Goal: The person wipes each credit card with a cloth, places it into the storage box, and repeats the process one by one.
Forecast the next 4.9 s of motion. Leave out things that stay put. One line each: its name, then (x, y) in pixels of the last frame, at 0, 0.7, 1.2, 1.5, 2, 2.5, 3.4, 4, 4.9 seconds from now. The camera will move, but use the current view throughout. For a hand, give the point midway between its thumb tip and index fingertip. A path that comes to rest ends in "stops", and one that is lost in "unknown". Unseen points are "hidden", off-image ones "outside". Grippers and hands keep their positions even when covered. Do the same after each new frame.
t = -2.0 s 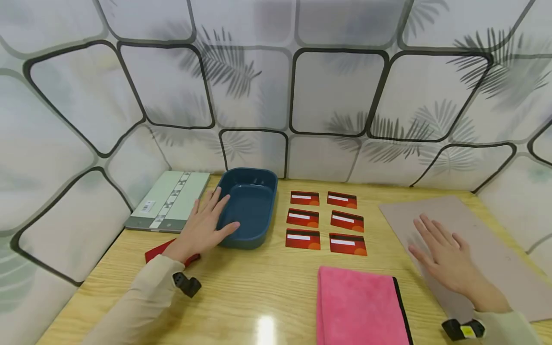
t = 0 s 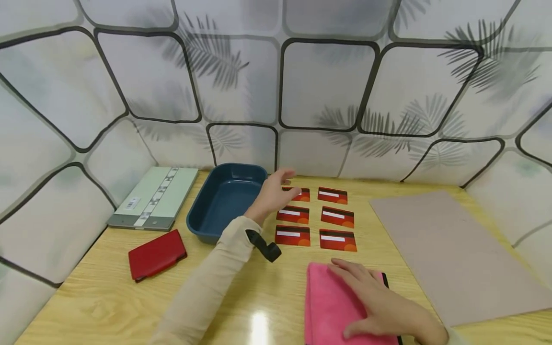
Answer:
pink cloth with black trim: (347, 305) (347, 305) (347, 305) (347, 305) (347, 305) (347, 305) (338, 300) (362, 288) (369, 257)
red credit card: (298, 195) (298, 195) (298, 195) (298, 195) (299, 197) (298, 197) (296, 192) (318, 193) (330, 220)
left hand: (299, 180) (306, 191) (305, 192) (302, 193) (301, 197) (298, 198) (296, 189) (321, 187) (322, 208)
right hand: (333, 296) (325, 303) (322, 303) (322, 301) (321, 301) (321, 298) (327, 288) (349, 266) (360, 227)

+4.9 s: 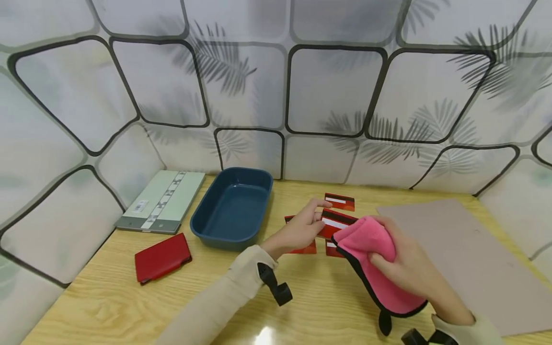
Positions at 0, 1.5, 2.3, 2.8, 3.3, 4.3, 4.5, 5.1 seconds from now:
pink cloth with black trim: (377, 265) (348, 258) (353, 256) (342, 256) (337, 259) (347, 256) (341, 261) (353, 253)
red credit card: (336, 225) (320, 229) (321, 233) (316, 232) (310, 237) (317, 234) stops
left hand: (328, 213) (322, 225) (313, 228) (314, 226) (313, 228) (314, 230) (316, 231) (311, 230)
right hand: (367, 234) (336, 222) (342, 220) (335, 222) (328, 224) (338, 220) (329, 225) (342, 216)

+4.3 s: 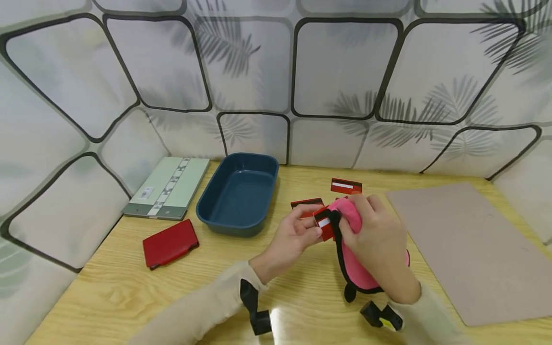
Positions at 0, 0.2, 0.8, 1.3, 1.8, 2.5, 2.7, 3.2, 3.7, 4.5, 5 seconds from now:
pink cloth with black trim: (358, 246) (352, 251) (364, 243) (386, 232) (385, 232) (387, 233) (386, 233) (380, 234) (376, 236) (359, 247) (358, 250)
red credit card: (326, 223) (326, 223) (328, 223) (326, 218) (322, 209) (321, 208) (321, 208) (322, 215) (331, 220) (329, 227) hidden
left hand: (322, 219) (324, 220) (319, 219) (308, 218) (309, 214) (312, 210) (313, 211) (309, 215) (323, 215) (332, 217) (332, 220)
right hand: (348, 209) (339, 214) (353, 205) (379, 193) (379, 192) (380, 191) (379, 192) (374, 193) (368, 197) (349, 209) (341, 213)

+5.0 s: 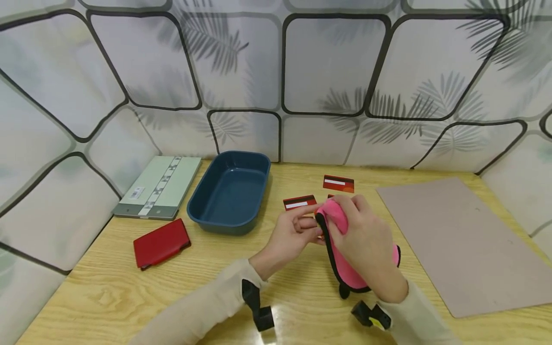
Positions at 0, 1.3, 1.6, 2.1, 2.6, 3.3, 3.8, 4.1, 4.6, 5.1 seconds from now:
pink cloth with black trim: (348, 246) (345, 251) (350, 246) (367, 239) (359, 243) (354, 244) (374, 234) stops
red credit card: hidden (311, 217) (317, 223) (321, 225) (317, 224) (316, 225) (324, 217) (321, 207) (297, 196) (272, 183)
left hand: (323, 217) (322, 218) (322, 219) (319, 219) (319, 218) (316, 220) (314, 215) (306, 205) (283, 191) (261, 180)
right hand: (331, 210) (327, 214) (333, 210) (346, 199) (338, 206) (335, 207) (359, 194) (366, 191) (364, 192) (361, 195)

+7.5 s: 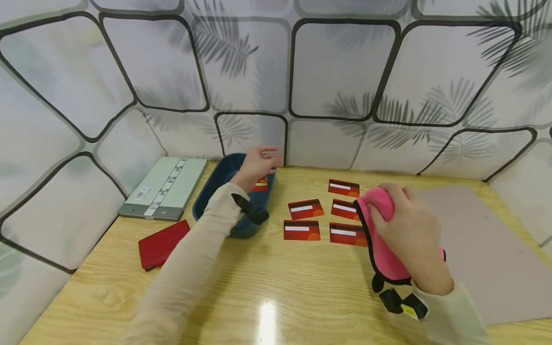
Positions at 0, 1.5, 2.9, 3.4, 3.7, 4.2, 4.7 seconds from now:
pink cloth with black trim: (388, 238) (397, 232) (392, 232) (388, 234) (390, 234) (382, 239) (374, 242)
red credit card: (343, 188) (345, 187) (357, 181) (353, 204) (352, 207) (352, 211) (347, 206)
left hand: (279, 153) (339, 184) (347, 174) (343, 196) (344, 202) (350, 206) (346, 209)
right hand: (374, 197) (388, 193) (382, 194) (378, 195) (378, 194) (369, 198) (360, 204)

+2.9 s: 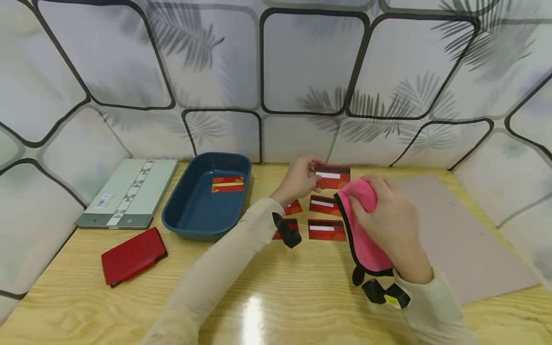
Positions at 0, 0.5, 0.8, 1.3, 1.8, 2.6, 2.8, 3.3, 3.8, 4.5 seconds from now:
pink cloth with black trim: (367, 227) (363, 229) (365, 229) (358, 234) (350, 239) (372, 227) (373, 227) (361, 235) (350, 239) (374, 228)
red credit card: (332, 177) (328, 201) (327, 205) (327, 209) (321, 204) (329, 211) (329, 211) (323, 215) (316, 213) (328, 213)
left hand: (323, 170) (319, 193) (320, 200) (326, 203) (323, 206) (320, 208) stops
right hand: (357, 189) (353, 191) (353, 190) (344, 194) (335, 201) (357, 187) (358, 188) (342, 196) (332, 201) (358, 189)

